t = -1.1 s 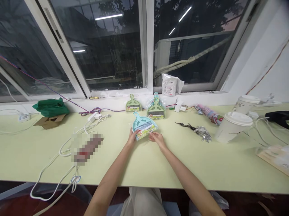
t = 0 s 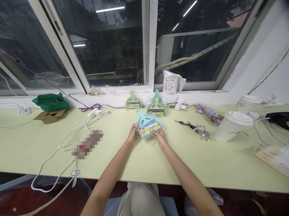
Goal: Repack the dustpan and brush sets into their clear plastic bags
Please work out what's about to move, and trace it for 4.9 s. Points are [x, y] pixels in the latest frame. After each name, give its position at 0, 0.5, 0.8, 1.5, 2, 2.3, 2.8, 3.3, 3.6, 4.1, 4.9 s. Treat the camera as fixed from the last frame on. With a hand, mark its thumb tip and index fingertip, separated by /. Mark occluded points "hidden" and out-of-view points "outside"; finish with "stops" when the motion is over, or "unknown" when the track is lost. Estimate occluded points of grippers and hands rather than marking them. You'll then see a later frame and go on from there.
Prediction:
light blue dustpan: [148, 124] [145, 126] [142, 132] [150, 124] [148, 129] [156, 130] [139, 130] [138, 133] [141, 133] [158, 140] [158, 138]
light blue hand brush: [147, 123] [144, 125] [141, 131] [149, 123] [147, 129] [151, 137] [165, 132] [167, 138] [168, 138] [157, 141] [156, 140]
yellow printed label card: [150, 129] [148, 130] [147, 135] [154, 127] [183, 123] [185, 125] stops
clear plastic bag: [145, 123] [140, 119] [138, 116] [116, 116] stops
left hand: [139, 125]/[139, 123] [133, 117]/[133, 118] [136, 116]/[134, 112] [139, 117]/[139, 118] [141, 123]/[142, 124] [148, 126]/[150, 124] [132, 125]/[133, 125] [130, 127]/[129, 128] [132, 128]/[132, 130] [149, 133]/[150, 137] [147, 131]/[150, 131]
right hand: [151, 130]/[155, 127] [151, 130]/[153, 127] [150, 133]/[150, 129] [156, 127]/[157, 125] [172, 121]/[170, 125] [152, 127]/[152, 127] [168, 123]/[166, 126] [164, 132]/[168, 132] [164, 132]/[166, 131] [155, 134]/[156, 133] [153, 134]/[153, 133]

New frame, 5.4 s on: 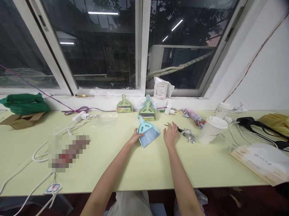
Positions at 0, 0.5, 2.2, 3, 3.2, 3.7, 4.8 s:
light blue dustpan: [147, 132] [141, 131] [142, 129] [146, 128] [143, 131] [144, 135] [142, 129]
light blue hand brush: [147, 132] [141, 131] [141, 128] [145, 126] [142, 130] [142, 134] [141, 128]
yellow printed label card: [173, 128] [157, 133] hidden [149, 132] [145, 134] [147, 135] [144, 133]
clear plastic bag: [105, 121] [105, 121] [105, 121] [119, 129] [120, 130] [125, 128] [124, 125]
left hand: [144, 133]/[142, 129] [136, 130]/[135, 127] [141, 135]/[136, 129] [120, 132]/[120, 135] [124, 129]/[122, 130] [129, 133]/[129, 132] [133, 128]/[126, 123]
right hand: [166, 129]/[166, 125] [164, 135]/[160, 133] unknown

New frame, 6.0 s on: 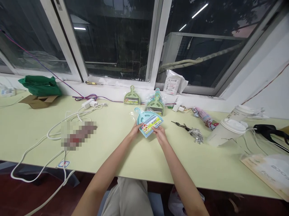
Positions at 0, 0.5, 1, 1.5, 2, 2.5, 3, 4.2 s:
clear plastic bag: [140, 116] [143, 117] [146, 117] [149, 117] [151, 117] [145, 120] [145, 123] [151, 120]
left hand: [145, 123]/[144, 119] [148, 125]/[148, 120] [149, 124]/[147, 119] [149, 125]/[147, 119] [149, 126]/[147, 118] [134, 118]/[145, 120] [133, 118]/[144, 119] [140, 119]/[140, 123]
right hand: [152, 127]/[154, 124] [152, 127]/[155, 125] [153, 126]/[155, 124] [154, 124]/[156, 123] [157, 123]/[157, 122] [151, 127]/[151, 125] [149, 127]/[150, 127] [153, 126]/[155, 125]

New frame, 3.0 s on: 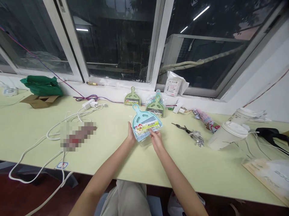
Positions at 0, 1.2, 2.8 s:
light blue dustpan: [145, 123] [151, 119] [144, 126]
light blue hand brush: [144, 121] [151, 117] [143, 124]
clear plastic bag: [145, 124] [151, 122] [144, 128]
left hand: [133, 119]/[145, 120] [140, 121]/[140, 124] [137, 124]/[139, 126]
right hand: [149, 129]/[150, 128] [154, 128]/[155, 127] [154, 132]/[152, 130]

